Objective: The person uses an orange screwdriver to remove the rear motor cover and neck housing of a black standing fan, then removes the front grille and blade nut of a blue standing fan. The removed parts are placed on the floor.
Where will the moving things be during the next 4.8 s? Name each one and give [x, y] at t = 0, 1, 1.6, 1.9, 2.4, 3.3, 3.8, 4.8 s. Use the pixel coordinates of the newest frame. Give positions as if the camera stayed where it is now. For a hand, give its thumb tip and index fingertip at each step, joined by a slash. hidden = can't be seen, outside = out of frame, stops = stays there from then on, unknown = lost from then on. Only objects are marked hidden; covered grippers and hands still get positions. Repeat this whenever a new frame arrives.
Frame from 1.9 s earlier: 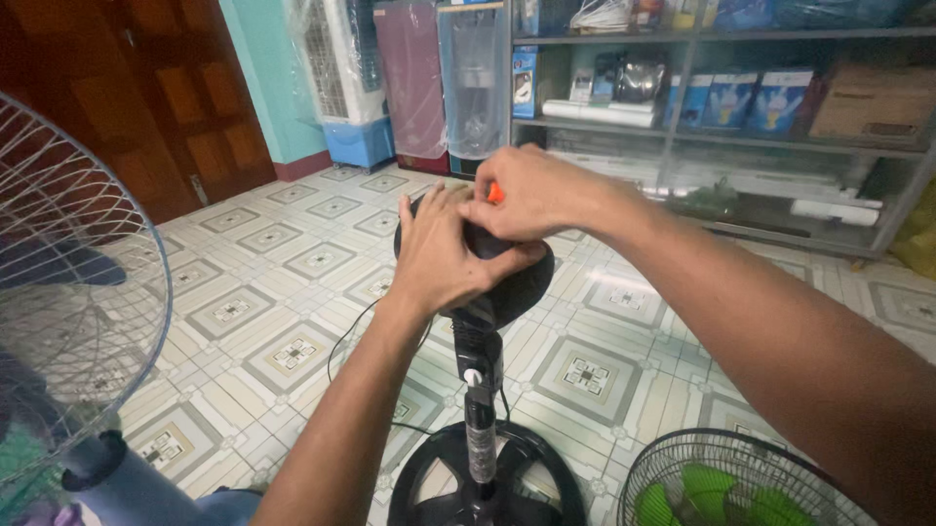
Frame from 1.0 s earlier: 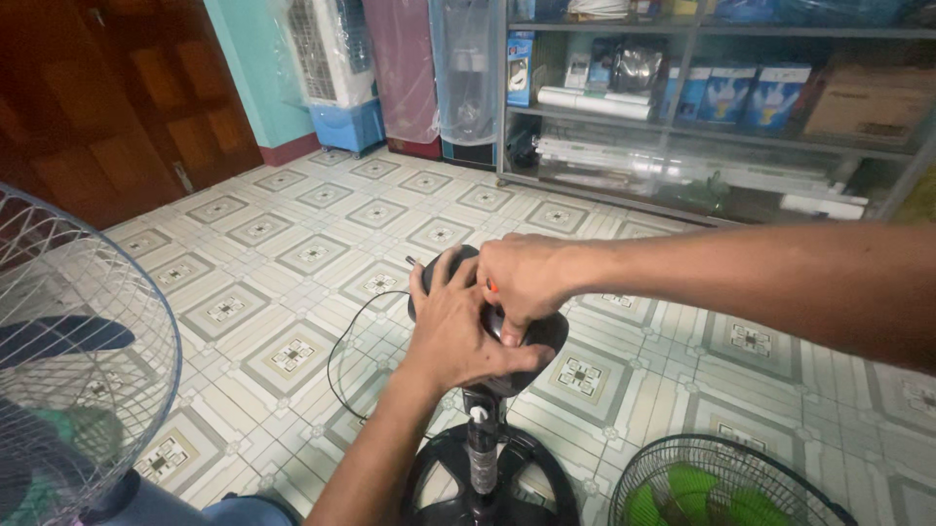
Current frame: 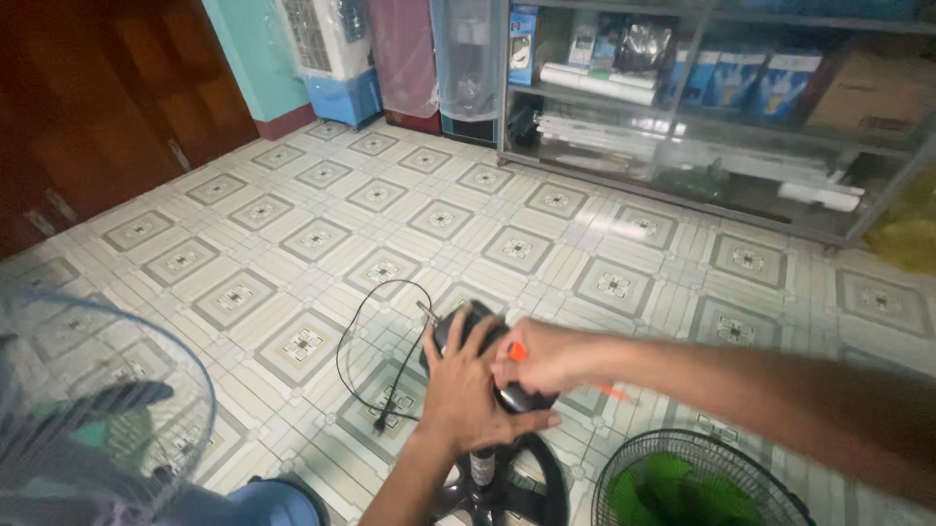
orange screwdriver: [544, 364] hidden hidden hidden [570, 252] [642, 379] [650, 452] outside
black rear motor cover: [490, 358] [489, 378] [507, 388] [490, 375] [506, 361] [522, 377] [516, 372] [516, 372]
small black oscillation knob: hidden hidden hidden hidden hidden [640, 330] [652, 402] hidden
left hand: [552, 430]/[519, 341] [508, 393]/[509, 350] [532, 399]/[532, 378] [529, 415]/[510, 342] [568, 394]/[504, 295] [550, 375]/[481, 309] [571, 442]/[509, 376] outside/[642, 497]
right hand: [515, 384]/[499, 387] [500, 379]/[498, 418] [354, 203]/[379, 237] [467, 116]/[475, 155] [517, 228]/[543, 281] [605, 349]/[591, 335] [618, 431]/[611, 394] outside/[691, 520]

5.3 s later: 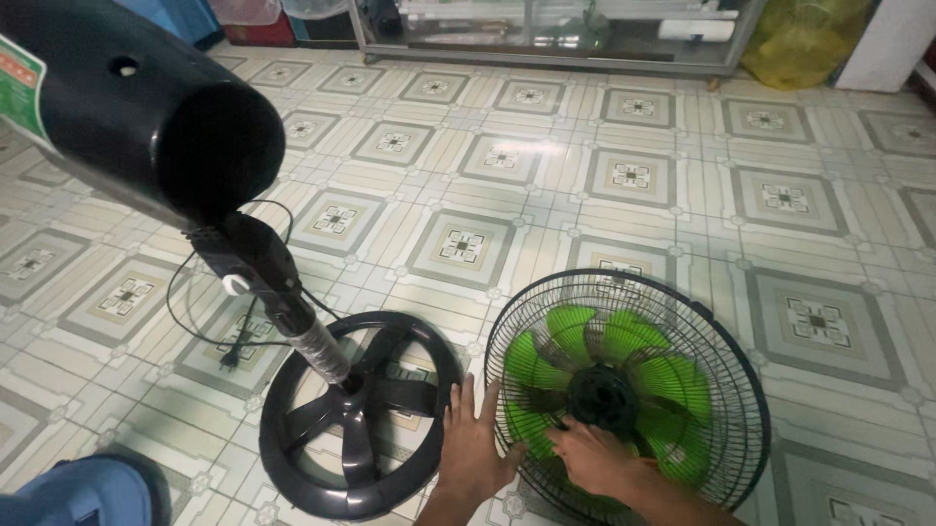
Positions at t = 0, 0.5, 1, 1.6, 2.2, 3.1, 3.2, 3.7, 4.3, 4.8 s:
orange screwdriver: [643, 460] [559, 400] [407, 293] [319, 220] [286, 198] [264, 189] [254, 184] [187, 146] [140, 171] [148, 181]
black rear motor cover: [132, 105] [132, 105] [132, 105] [133, 86] [84, 76] [58, 94] [38, 95] [2, 100] outside outside
black standing fan: [278, 292] [278, 292] [278, 292] [262, 290] [242, 287] [238, 276] [254, 272] [253, 268] [237, 275] [230, 282]
left hand: [522, 448]/[491, 379] [490, 430]/[452, 368] [330, 312]/[242, 274] [241, 169]/outside [94, 85]/outside [161, 219]/[77, 210] [235, 218]/[119, 210] [274, 245]/[164, 208] [264, 264]/[228, 214] [260, 263]/[224, 213]
right hand: [560, 457]/[553, 443] [535, 451]/[516, 413] [371, 283]/[377, 206] [270, 114]/[278, 65] [191, 85]/[203, 35] [109, 74]/[148, 11] [82, 78]/outside [56, 94]/outside outside outside/[9, 64]

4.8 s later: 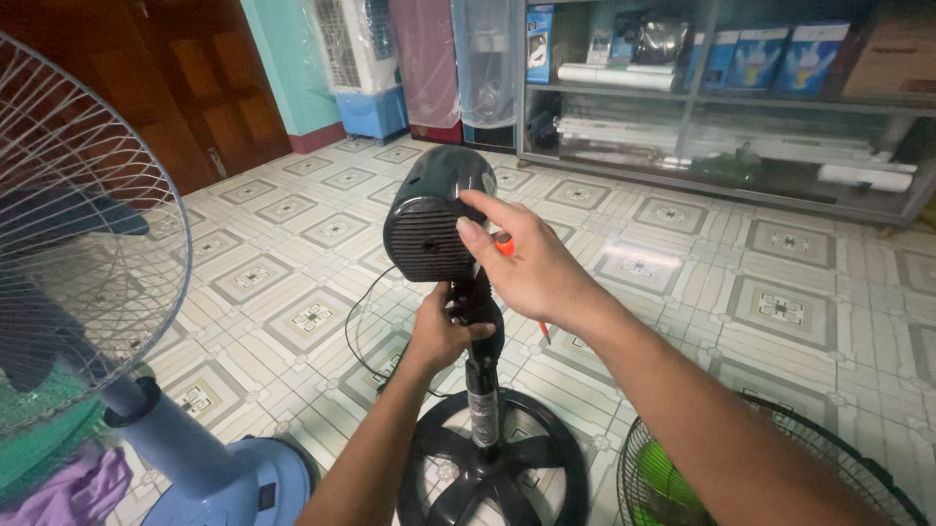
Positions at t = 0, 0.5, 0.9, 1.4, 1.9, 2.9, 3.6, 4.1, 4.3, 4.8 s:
orange screwdriver: [515, 266] [526, 319] [539, 295] [523, 293] [501, 295] [499, 301] [496, 296] [496, 283] [499, 275] [510, 279]
black rear motor cover: [439, 215] [432, 224] [445, 212] [467, 211] [463, 211] [462, 210] stops
black standing fan: [481, 333] [474, 345] [479, 346] [477, 357] [468, 397] stops
left hand: [492, 324]/[470, 283] [486, 344]/[401, 290] [497, 279]/[373, 198] [518, 251]/[428, 190] [521, 248]/[424, 194] [526, 250]/[421, 194] [503, 253]/[420, 195] [488, 247]/[419, 186] [494, 240]/[419, 184] [513, 244]/[420, 187]
right hand: [460, 226]/[461, 195] [530, 251]/[519, 272] [529, 292]/[528, 284] [504, 288]/[514, 272] [484, 291]/[491, 271] [484, 294]/[490, 277] [479, 288]/[484, 272] [483, 279]/[493, 262] [477, 268]/[503, 250] [496, 266]/[504, 261]

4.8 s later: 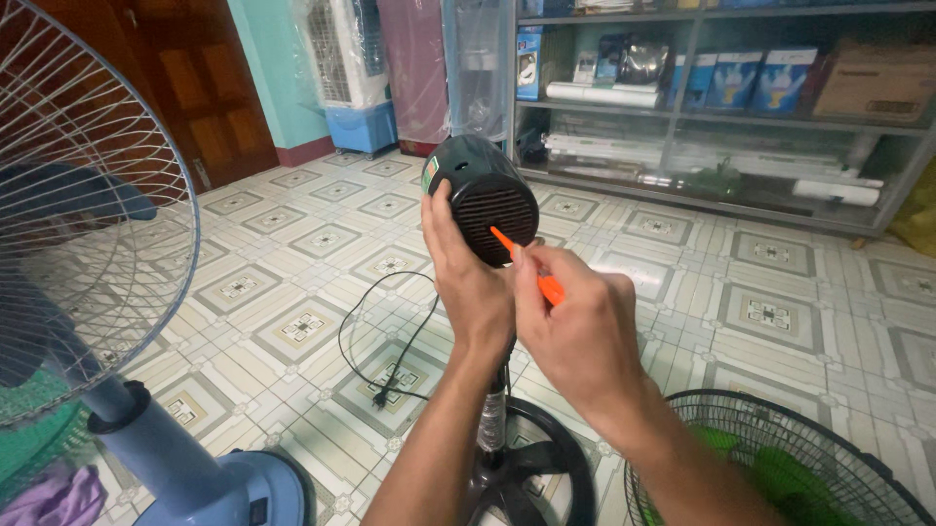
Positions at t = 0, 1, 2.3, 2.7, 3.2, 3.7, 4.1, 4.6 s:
orange screwdriver: [532, 269] [519, 266] [507, 245] [500, 238] [505, 244] [503, 240] [499, 237] [523, 271]
left hand: [528, 241]/[440, 183] [509, 238]/[445, 178] [519, 234]/[440, 181] [519, 236]/[441, 185] [519, 234]/[438, 188] [512, 231]/[437, 184] [517, 235]/[438, 184] [517, 245]/[440, 184]
right hand: [519, 256]/[526, 252] [502, 265]/[519, 249] [515, 269]/[514, 241] [515, 287]/[506, 251] [514, 285]/[520, 237] [507, 270]/[507, 230] [512, 277]/[512, 243] [520, 284]/[518, 248]

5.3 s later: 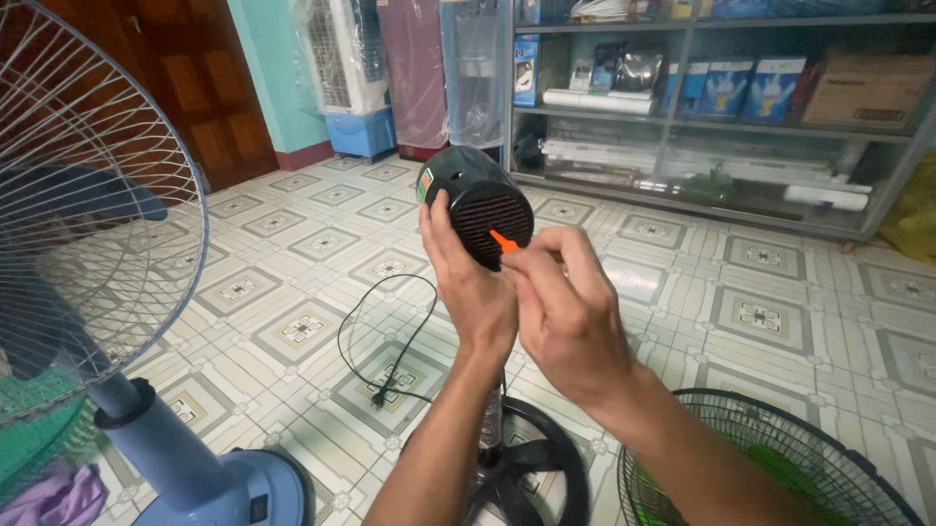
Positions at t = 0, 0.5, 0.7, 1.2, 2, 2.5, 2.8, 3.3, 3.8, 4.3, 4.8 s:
orange screwdriver: [509, 247] [517, 267] [501, 246] [512, 263] [527, 308] [571, 474] [589, 513] [652, 482] [631, 452] [612, 404] [596, 363]
black rear motor cover: [477, 205] [480, 203] [480, 207] [478, 205] [486, 223] [507, 300] [542, 346] [570, 369] [588, 415] [583, 457] [582, 462]
left hand: [505, 251]/[438, 191] [529, 247]/[439, 192] [513, 240]/[438, 189] [532, 241]/[438, 192] [544, 267]/[445, 217] [589, 361]/[461, 311] [621, 402]/[486, 347] [642, 440]/[554, 364] [632, 460]/[567, 368] [604, 501]/[562, 383] [590, 486]/[566, 398]
right hand: [513, 272]/[510, 247] [506, 284]/[524, 240] [514, 283]/[512, 252] [505, 292]/[502, 263] [529, 350]/[508, 332] outside/[605, 500] [601, 525]/[606, 517] [665, 523]/[668, 501] [639, 509]/[637, 475] [583, 423]/[588, 400] [566, 351]/[588, 360]

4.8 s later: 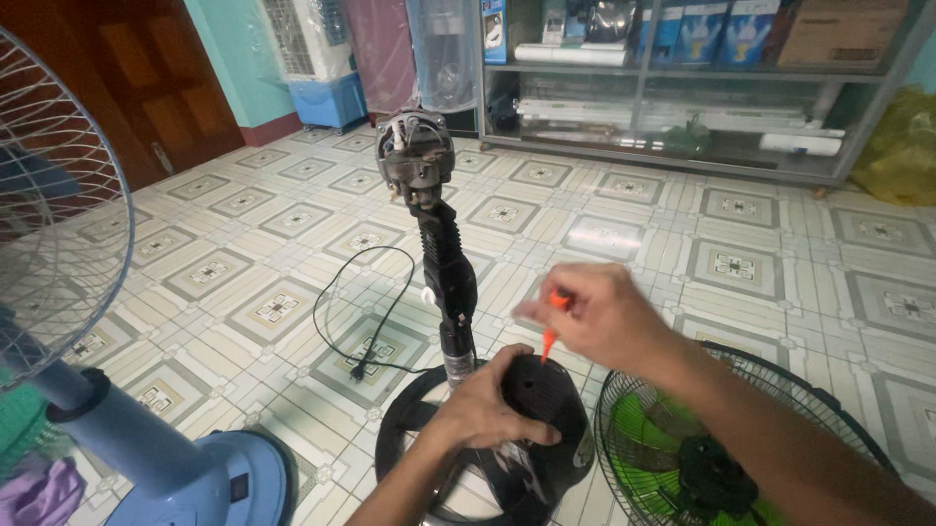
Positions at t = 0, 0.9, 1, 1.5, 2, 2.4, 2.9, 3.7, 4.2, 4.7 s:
orange screwdriver: [554, 319] [620, 382] [613, 389] [627, 376] [599, 378] [618, 376] [688, 426] [782, 493] [713, 425] [597, 373]
black rear motor cover: [547, 416] [477, 354] [470, 357] [507, 361] [540, 402] [576, 369] [672, 386] [676, 469] [684, 490] hidden
left hand: [553, 439]/[531, 356] [399, 304]/[444, 327] [404, 304]/[446, 341] [429, 302]/[469, 332] [564, 417]/[537, 347] [598, 378]/[554, 322] [679, 422]/[650, 360] [656, 488]/[624, 421] [573, 422]/[541, 364] [483, 356]/[451, 303]
right hand: [524, 309]/[547, 317] [568, 297]/[541, 312] [556, 306]/[526, 304] [581, 308]/[548, 326] [571, 446]/[553, 336] [573, 439]/[594, 307] [666, 427]/[670, 339] [681, 522]/[670, 429] [592, 444]/[595, 363] [503, 364]/[482, 299]

